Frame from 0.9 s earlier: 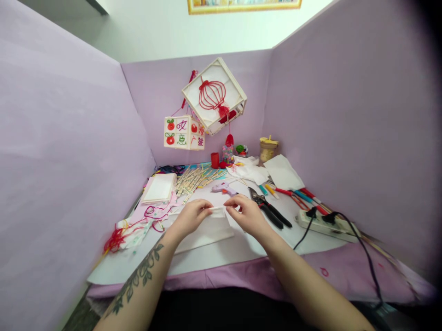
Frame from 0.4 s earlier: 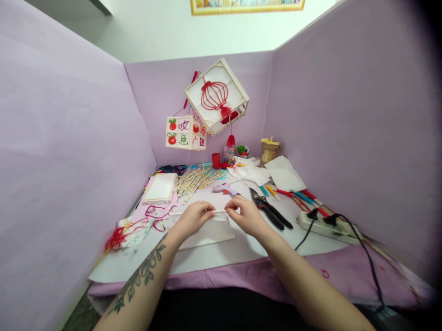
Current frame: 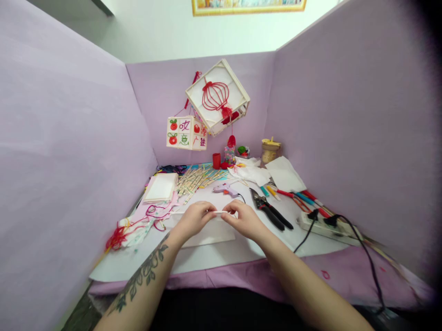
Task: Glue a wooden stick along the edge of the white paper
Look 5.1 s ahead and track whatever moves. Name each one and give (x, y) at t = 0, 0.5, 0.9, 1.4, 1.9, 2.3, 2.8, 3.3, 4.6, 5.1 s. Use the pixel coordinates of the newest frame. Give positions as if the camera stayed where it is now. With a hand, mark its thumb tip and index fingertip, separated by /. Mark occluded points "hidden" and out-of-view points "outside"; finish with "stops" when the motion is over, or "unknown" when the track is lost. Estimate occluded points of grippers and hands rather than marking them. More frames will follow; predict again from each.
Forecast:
white paper with wooden stick edging: (207, 229) (209, 231) (209, 233) (210, 235) (211, 237) (212, 238) (212, 239) (209, 237) (205, 245) (204, 246)
left hand: (215, 213)/(216, 215) (216, 217)/(216, 218) (218, 217)/(219, 217) (218, 219)/(218, 220) (217, 221)/(217, 222) (212, 220)/(212, 223) (211, 221)/(208, 223) (196, 220)/(197, 222) (202, 230)/(202, 233) (200, 228)/(202, 230)
right hand: (223, 214)/(224, 214) (224, 218)/(229, 220) (222, 217)/(227, 221) (218, 219)/(222, 220) (217, 222)/(226, 224) (217, 223)/(218, 222) (218, 219)/(217, 221) (217, 217)/(215, 218) (209, 223)/(209, 228) (207, 224)/(205, 227)

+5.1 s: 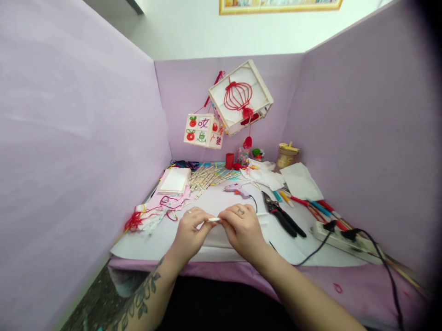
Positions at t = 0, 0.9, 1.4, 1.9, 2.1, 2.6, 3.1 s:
white paper with wooden stick edging: (218, 237) (218, 235) (218, 237) (215, 225) (216, 235) stops
left hand: (215, 220)/(217, 222) (206, 217)/(207, 217) (208, 219)/(207, 224) (178, 217)/(177, 223) (186, 214)/(183, 221) (204, 224)/(206, 212) (216, 242)/(213, 223)
right hand: (222, 217)/(220, 220) (222, 219)/(219, 219) (223, 219)/(221, 221) (251, 213)/(251, 217) (244, 214)/(246, 220) (229, 223)/(226, 213) (223, 238)/(226, 221)

